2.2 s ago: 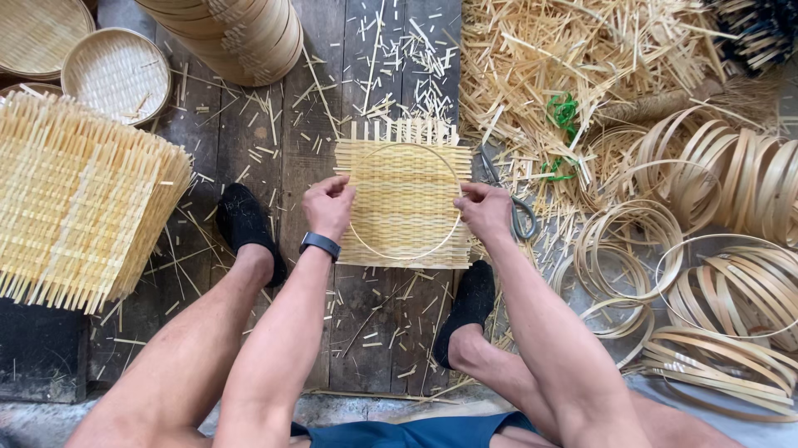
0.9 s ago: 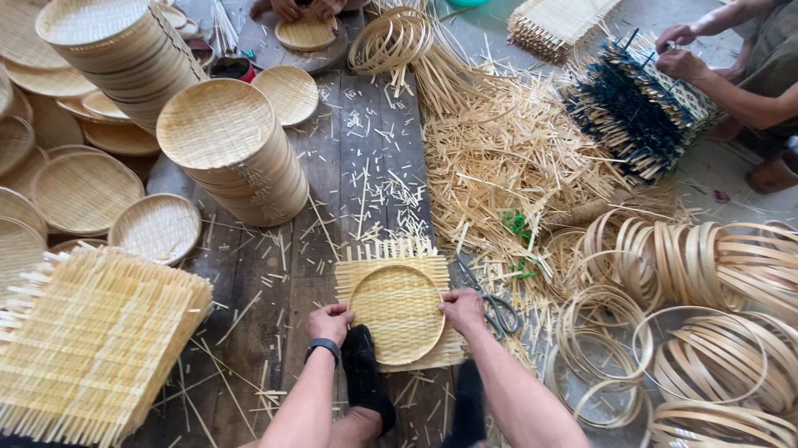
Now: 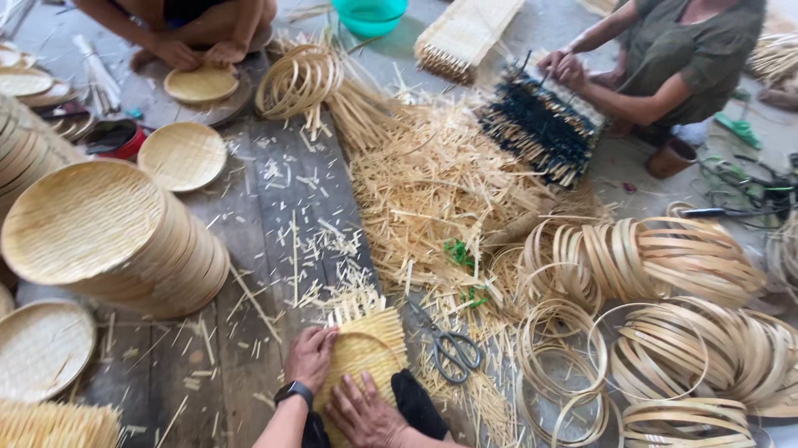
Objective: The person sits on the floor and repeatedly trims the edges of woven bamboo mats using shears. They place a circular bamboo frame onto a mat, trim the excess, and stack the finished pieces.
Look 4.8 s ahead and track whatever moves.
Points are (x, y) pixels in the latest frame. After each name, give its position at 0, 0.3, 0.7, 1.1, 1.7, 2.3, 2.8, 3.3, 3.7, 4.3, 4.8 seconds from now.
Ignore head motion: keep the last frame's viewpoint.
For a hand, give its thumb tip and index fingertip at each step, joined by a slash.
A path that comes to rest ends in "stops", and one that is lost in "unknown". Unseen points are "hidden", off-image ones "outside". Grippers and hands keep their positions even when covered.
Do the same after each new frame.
woven bamboo mat: (359, 371) (364, 356) (361, 349) (359, 368) (352, 372) (344, 378) (352, 390) (337, 400) (349, 408) stops
bamboo hoop: (355, 383) (360, 369) (357, 360) (358, 372) (352, 377) (345, 379) (351, 393) (339, 406) (350, 410) stops
round wooden mold with handle: hidden hidden hidden hidden hidden hidden (351, 383) (340, 401) (354, 410) stops
metal shears: (444, 343) (444, 343) (444, 343) (444, 343) (444, 343) (444, 343) (444, 343) (421, 340) (445, 357) (409, 375) (413, 377)
left hand: (332, 333)/(333, 328) (336, 322)/(336, 321) (334, 316)/(334, 319) (339, 325)/(335, 341) (329, 329)/(327, 338) (332, 333)/(321, 329) outside/(357, 435) (374, 407)/(325, 385) (377, 437)/(364, 389) (371, 437)/(338, 378) (390, 418)/(348, 376)
right hand: (343, 423)/(328, 397) (336, 402)/(330, 387) (353, 355)/(346, 343) (359, 324)/(372, 341) (363, 320)/(371, 345) (380, 319)/(388, 320) (463, 354)/(471, 345) (443, 373)/(447, 346) (440, 384)/(456, 385) (407, 397)/(425, 407) (434, 386)/(449, 373)

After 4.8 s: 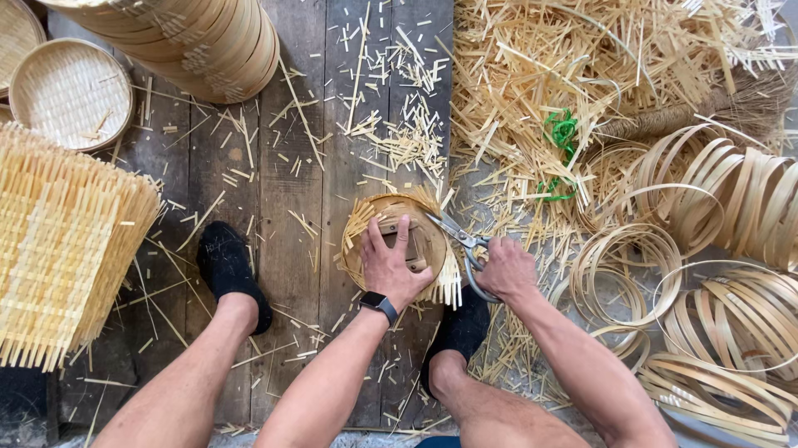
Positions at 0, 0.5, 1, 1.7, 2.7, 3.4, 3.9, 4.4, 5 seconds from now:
metal shears: (466, 245) (471, 239) (471, 235) (468, 238) (478, 231) (470, 235) (475, 241) (461, 236) (460, 234)
left hand: (426, 267)/(404, 212) (414, 279)/(416, 223) (426, 246)/(373, 210) (416, 273)/(419, 227) (419, 266)/(393, 209) (421, 277)/(412, 214) (427, 265)/(416, 213) (413, 281)/(427, 232) (417, 275)/(396, 211)
right hand: (477, 257)/(498, 253) (486, 244)/(497, 240) (479, 244)/(497, 240) (484, 240)/(493, 236) (488, 236)/(501, 230) (490, 235)/(493, 228) (488, 237)/(493, 232) (484, 241)/(496, 233) (488, 238)/(487, 230)

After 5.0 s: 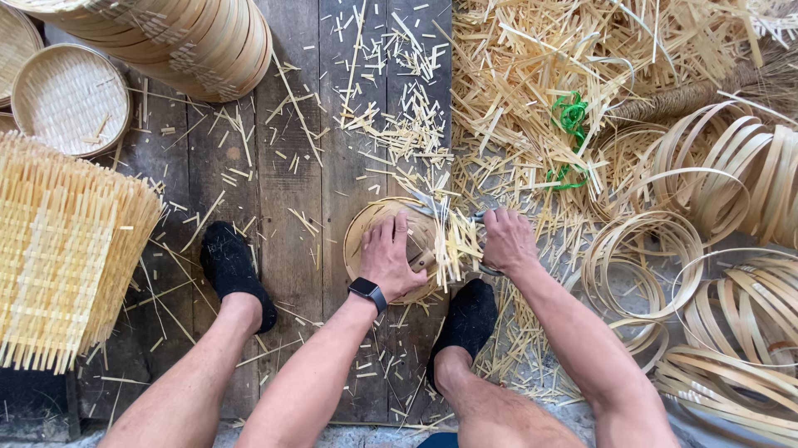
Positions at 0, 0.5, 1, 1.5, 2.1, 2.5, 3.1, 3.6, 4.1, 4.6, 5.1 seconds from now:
woven bamboo mat: (397, 250) (396, 245) (410, 249) (415, 252) (407, 250) (403, 248) (401, 226) (419, 217) (392, 219) (379, 200) outside
bamboo hoop: (397, 250) (396, 245) (410, 249) (415, 252) (407, 250) (403, 248) (401, 226) (419, 217) (392, 219) (379, 200) outside
round wooden mold with handle: (398, 250) (401, 243) (409, 249) (406, 253) (406, 253) (403, 247) (401, 224) (440, 235) (509, 241) (545, 255) (544, 261)
metal shears: (466, 229) (531, 238) (561, 224) (535, 222) stops
left hand: (423, 271)/(400, 207) (429, 255)/(383, 205) (406, 227)/(367, 219) (425, 201)/(419, 194) (361, 198)/(357, 201) (361, 232)/(352, 232) (380, 262)/(388, 262) (397, 223)/(397, 199) (353, 173)/(353, 203) (412, 242)/(416, 222) (252, 17)/(275, 12)
right hand: (495, 232)/(494, 224) (516, 238)/(532, 251) (541, 248)/(550, 251) (462, 241)/(462, 238) (453, 256)/(456, 257) (452, 252)/(453, 252) (435, 251)/(433, 258) (444, 226)/(426, 222) (523, 248)/(498, 224) (512, 253)/(565, 235) (521, 257)/(569, 243)

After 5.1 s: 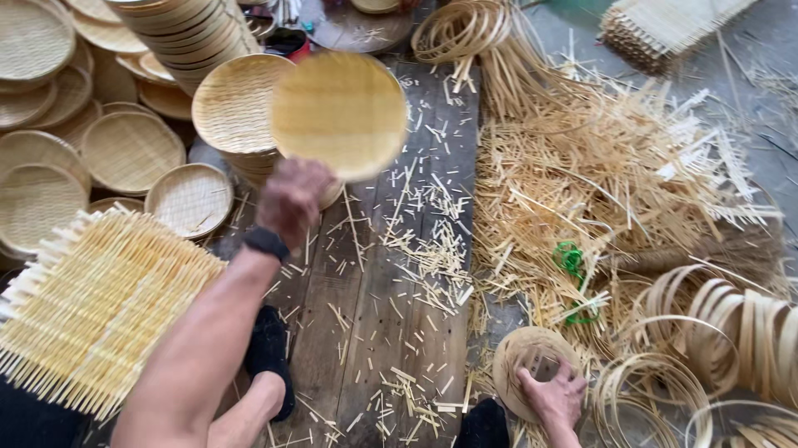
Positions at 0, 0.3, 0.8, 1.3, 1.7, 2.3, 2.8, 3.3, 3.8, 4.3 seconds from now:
woven bamboo mat: (338, 116) (242, 96) (262, 103) stops
bamboo hoop: (338, 116) (242, 96) stops
round wooden mold with handle: (537, 372) (537, 371) (528, 366) (406, 338) (382, 336) (382, 336) hidden hidden hidden hidden
woven bamboo mat: (102, 309) (102, 309) (102, 309) (102, 309) (38, 318) (291, 309) (404, 328) (413, 331) stops
bamboo hoop: hidden hidden hidden hidden hidden hidden (644, 388) (644, 388) (634, 385) (583, 308)
left hand: (314, 178)/(329, 176) (237, 150)/(255, 143) (262, 168)/(255, 136) (370, 318)/(366, 300) (143, 349)/(77, 317) (327, 358)/(333, 344) (361, 334)/(350, 325) (341, 333)/(316, 314) (313, 305)/(289, 287) (437, 304)/(441, 287)
right hand: (521, 375)/(566, 362) (523, 373)/(568, 358) (533, 372)/(580, 354) (452, 339)/(446, 337) (464, 342)/(453, 350) (486, 322)/(459, 323) (453, 346)/(457, 336) (558, 364)/(578, 365) (615, 409)/(613, 405) (698, 404)/(675, 399)

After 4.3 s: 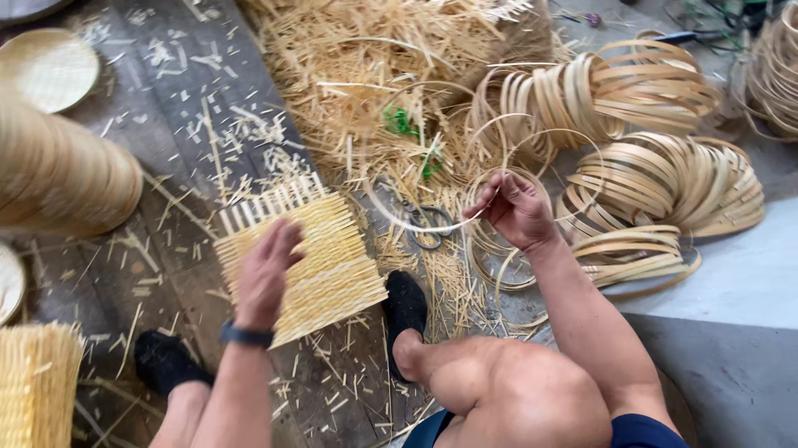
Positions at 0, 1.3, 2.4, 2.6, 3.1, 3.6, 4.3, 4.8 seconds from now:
woven bamboo mat: (299, 264) (299, 264) (299, 264) (299, 264) (299, 264) (309, 254) (311, 254) (314, 248)
bamboo hoop: (426, 162) (299, 257) (324, 268) (328, 264) (323, 271) (324, 270) (323, 266) (326, 261)
left hand: (285, 229)/(289, 214) (192, 273)/(213, 277) (273, 284)/(266, 284) (280, 277)/(274, 277) (274, 280)/(271, 280) (297, 226)/(300, 220) (296, 222)/(297, 217) (297, 218)/(300, 216)
right hand: (511, 176)/(496, 183) (321, 203)/(324, 218) (360, 245)/(365, 240) (362, 239)/(366, 232) (361, 245)/(364, 239) (311, 304)/(293, 279) (310, 301)/(294, 284) (315, 297)/(297, 282)

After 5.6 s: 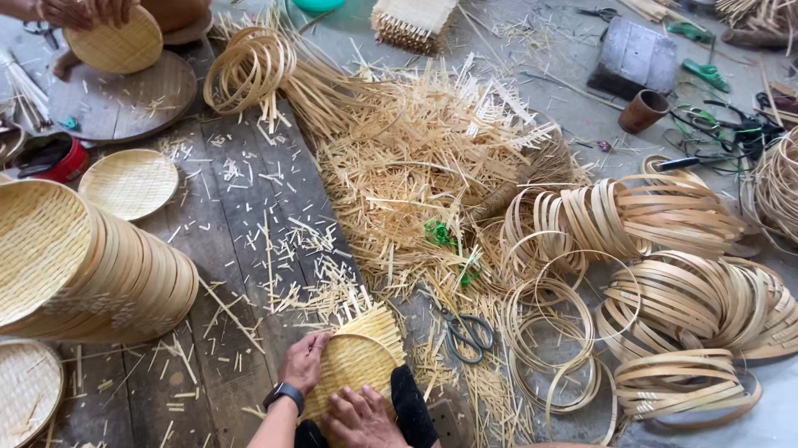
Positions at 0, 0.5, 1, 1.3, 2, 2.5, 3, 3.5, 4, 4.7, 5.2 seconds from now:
round wooden mold with handle: hidden hidden hidden hidden hidden (342, 394) (331, 364) (366, 373) stops
metal shears: (458, 327) (458, 327) (458, 327) (458, 327) (458, 327) (453, 331) (461, 363) (439, 383) (428, 360) (426, 340) (426, 341)
woven bamboo mat: (352, 372) (347, 389) (345, 390) (350, 381) (345, 365) (337, 393) (328, 363) (365, 373) (364, 379) (370, 378) (363, 374)
left hand: (326, 332)/(328, 334) (329, 335)/(329, 341) (326, 336)/(326, 348) (313, 331)/(317, 345) (346, 356)/(325, 348) (326, 418)/(299, 395) (362, 380)/(344, 349) (394, 383)/(375, 354) (398, 379)/(374, 353) (393, 400)/(391, 364) (391, 391)/(361, 337)
right hand: (333, 426)/(324, 412) (347, 332)/(358, 347) (353, 326)/(358, 346) (357, 319)/(359, 337) (459, 306)/(476, 306) (463, 356)/(472, 333) (457, 380)/(469, 376) (442, 403)/(460, 384) (438, 369)/(453, 358) (442, 349)/(449, 330) (451, 337)/(448, 331)

